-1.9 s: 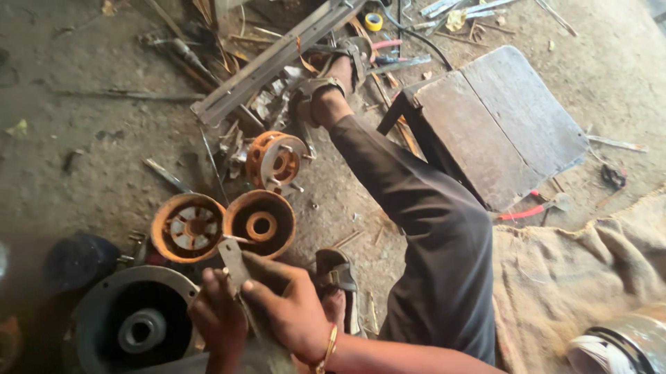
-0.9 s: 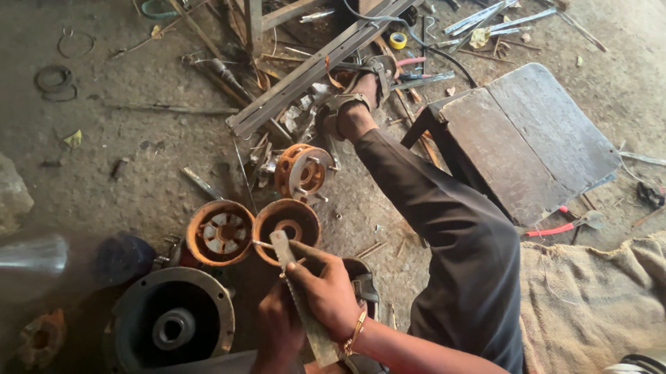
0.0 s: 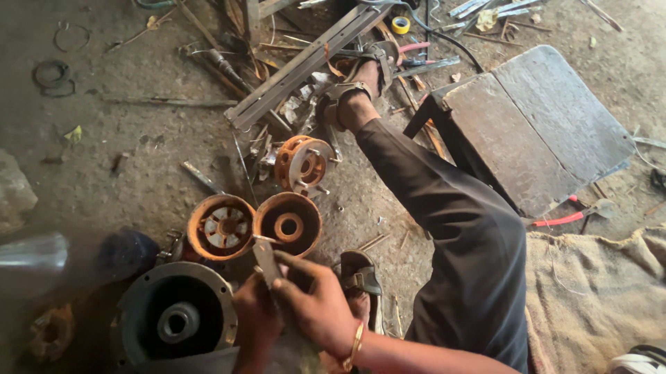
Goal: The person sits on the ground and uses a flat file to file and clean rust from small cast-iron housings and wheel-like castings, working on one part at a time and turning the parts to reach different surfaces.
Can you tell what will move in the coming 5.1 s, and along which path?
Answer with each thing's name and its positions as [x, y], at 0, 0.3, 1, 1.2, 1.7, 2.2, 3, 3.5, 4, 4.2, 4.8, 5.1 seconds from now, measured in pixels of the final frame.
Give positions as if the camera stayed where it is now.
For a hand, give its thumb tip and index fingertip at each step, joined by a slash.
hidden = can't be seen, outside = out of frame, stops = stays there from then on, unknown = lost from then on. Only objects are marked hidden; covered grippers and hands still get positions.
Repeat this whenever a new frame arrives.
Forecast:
flat serrated hacksaw blade: [285, 301] [284, 306] [286, 315] [304, 287] [303, 290] [287, 313] [291, 298] [291, 310] [294, 298] [304, 282] [307, 286] [303, 297]
rusty threaded metal stud: hidden hidden hidden [286, 279] [282, 279] [276, 271] [265, 258] [275, 264] [285, 269] [289, 272] [287, 270] [280, 269]
left hand: [281, 276]/[276, 281] [274, 270]/[273, 273] [282, 276]/[276, 269] [301, 283]/[291, 270] [292, 278]/[285, 283] [278, 271]/[268, 268] [286, 272]/[275, 271] [286, 270]/[268, 261] [291, 270]/[278, 265] [302, 274]/[290, 263] [290, 277]/[284, 263] [283, 273]/[276, 263]
right hand: [276, 283]/[273, 255] [276, 284]/[273, 256] [272, 284]/[267, 256] [290, 258]/[284, 240] [289, 260]/[286, 241] [277, 281]/[277, 253] [279, 268]/[281, 240] [282, 285]/[287, 257] [286, 277]/[285, 245] [295, 259]/[288, 239] [296, 264]/[289, 242] [292, 275]/[282, 255]

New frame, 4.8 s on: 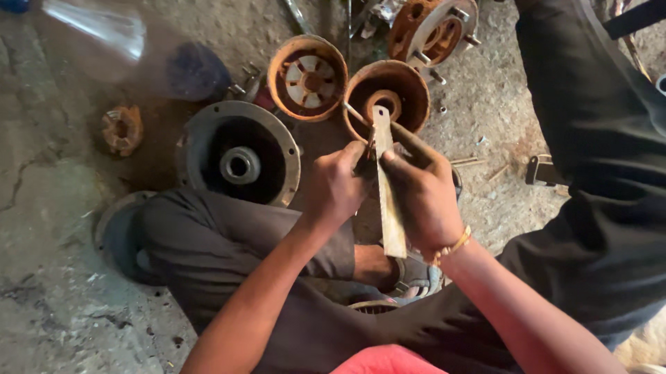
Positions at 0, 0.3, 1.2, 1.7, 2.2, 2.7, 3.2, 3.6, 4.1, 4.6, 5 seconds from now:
flat serrated hacksaw blade: [388, 182] [383, 193] [382, 194] [364, 189] [356, 187] [362, 172] [361, 172] [361, 174] [359, 180] [355, 184] [359, 177]
rusty threaded metal stud: [368, 156] [361, 152] [360, 149] [353, 135] [354, 160] [354, 184] [340, 177] [340, 147] [346, 159] [342, 149] hidden
left hand: [369, 165]/[369, 147] [362, 157]/[359, 143] [371, 158]/[353, 143] [352, 141]/[350, 129] [354, 151]/[341, 145] [358, 149]/[342, 148] [348, 140]/[343, 159] [351, 145]/[341, 145] [340, 141]/[339, 130] [348, 148]/[336, 137] [352, 152]/[336, 152]
right hand: [388, 154]/[383, 124] [382, 165]/[372, 137] [381, 162]/[370, 138] [368, 159]/[363, 132] [359, 160]/[355, 132] [362, 146]/[355, 127] [357, 143]/[350, 125] [360, 145]/[354, 125] [356, 154]/[350, 130] [354, 154]/[349, 130] [358, 146]/[356, 125]

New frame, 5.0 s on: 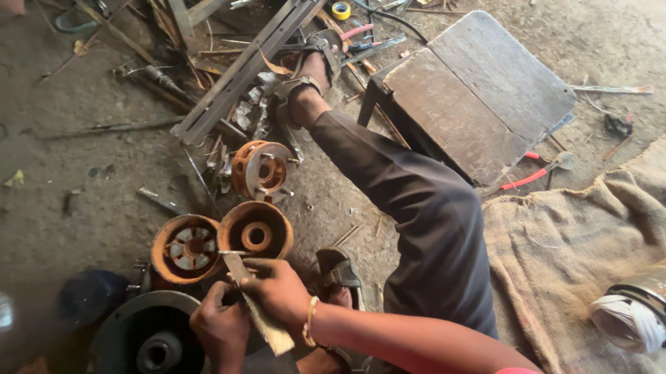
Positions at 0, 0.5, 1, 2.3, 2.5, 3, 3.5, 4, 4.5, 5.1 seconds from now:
flat serrated hacksaw blade: [256, 303] [261, 304] [272, 308] [275, 286] [298, 242] [290, 247] [292, 245] [289, 251] [308, 231] [291, 244]
rusty threaded metal stud: hidden hidden hidden [259, 293] [240, 287] [243, 267] [237, 255] stops
rusty threaded metal stud: hidden hidden hidden hidden [286, 288] [286, 288] [286, 288] [298, 292] [295, 281] [240, 295]
left hand: [246, 285]/[233, 293] [258, 280]/[247, 274] [261, 280]/[249, 287] [243, 270]/[235, 287] [220, 270]/[229, 283] [221, 270]/[231, 263] [301, 293]/[302, 275] [300, 282]/[299, 281] [267, 273]/[267, 272] [232, 279]/[241, 279]
right hand: [240, 282]/[235, 265] [243, 280]/[239, 268] [254, 290]/[248, 271] [254, 267]/[250, 249] [284, 223]/[274, 205] [271, 230]/[262, 212] [273, 229]/[264, 210] [272, 234]/[262, 213] [289, 212]/[278, 198] [282, 229]/[266, 217]

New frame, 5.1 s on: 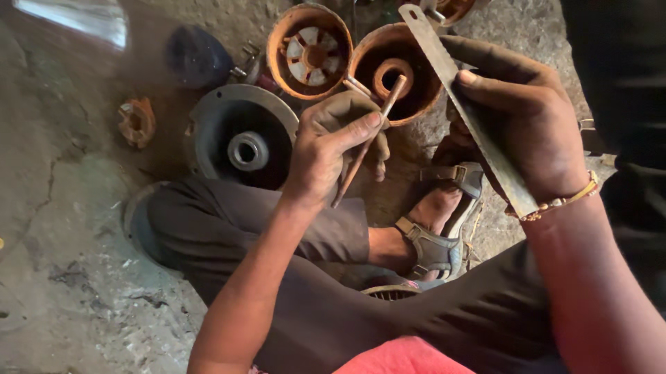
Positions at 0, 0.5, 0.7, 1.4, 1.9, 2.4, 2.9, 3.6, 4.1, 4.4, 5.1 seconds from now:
flat serrated hacksaw blade: [467, 110] [462, 114] [459, 123] [456, 125] [475, 130] [434, 99] [385, 104] [376, 106] [372, 106] [372, 107] [362, 108]
rusty threaded metal stud: [369, 140] [367, 139] [359, 134] [364, 128] [363, 129] [374, 113] [365, 106] [358, 107] [355, 107] [355, 106] hidden
left hand: [372, 117]/[379, 122] [365, 106]/[383, 113] [349, 99]/[374, 105] [348, 99]/[371, 99] [369, 107]/[374, 98] [379, 109]/[389, 90] [368, 108]/[370, 94] [349, 123]/[352, 102] [343, 120]/[341, 97] [346, 112]/[343, 94] [339, 104]/[337, 99]
right hand: [475, 80]/[451, 50] [457, 82]/[437, 49] [454, 88]/[435, 57] [451, 90]/[433, 63] [467, 97]/[460, 85] [436, 114]/[433, 60] [396, 124]/[370, 72] [386, 120]/[360, 75] [386, 120]/[356, 76] [384, 118]/[352, 74] [371, 118]/[345, 79]

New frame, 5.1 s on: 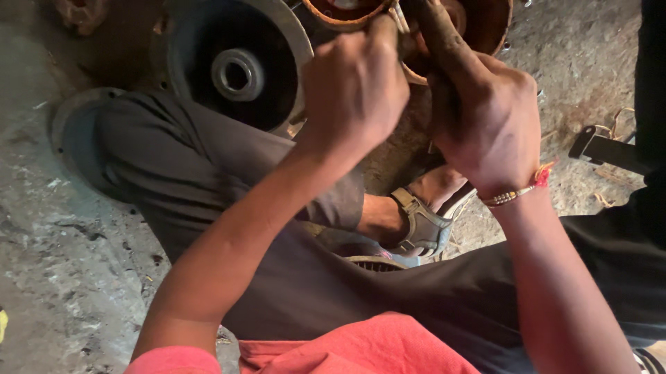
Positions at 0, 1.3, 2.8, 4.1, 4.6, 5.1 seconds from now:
flat serrated hacksaw blade: [433, 57] [441, 66] [436, 71] [438, 82] [436, 85] [472, 69]
left hand: [385, 44]/[384, 37] [381, 48]/[384, 17] [385, 40]/[375, 30] unknown
right hand: [434, 73]/[431, 9] [444, 77]/[438, 14] [448, 73]/[433, 28] [445, 73]/[428, 52] [441, 76]/[422, 58] [468, 83]/[469, 35]

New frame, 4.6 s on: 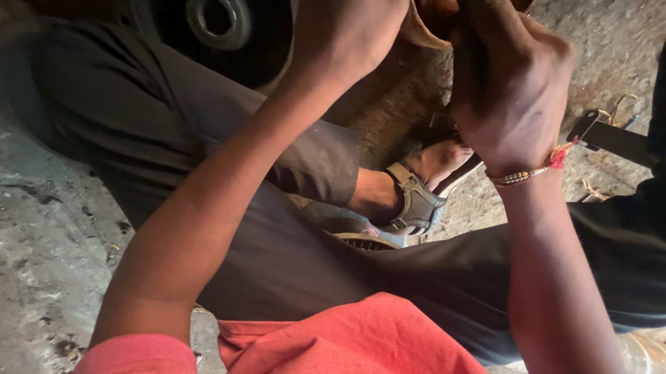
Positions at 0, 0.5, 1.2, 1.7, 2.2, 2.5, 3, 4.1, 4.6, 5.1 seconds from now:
flat serrated hacksaw blade: [468, 47] [515, 30] [519, 47] [522, 44] [488, 34] [481, 34] [481, 31] [467, 30] [457, 53] [449, 10]
rusty threaded metal stud: hidden hidden outside outside [363, 8] [359, 9] [360, 9] [362, 9] hidden hidden
right hand: [475, 37]/[458, 10] [505, 48]/outside [514, 47]/outside [517, 49]/outside [484, 63]/outside [485, 66]/outside [488, 74]/outside [467, 56]/[469, 20] [440, 100]/[457, 26] [431, 61]/outside

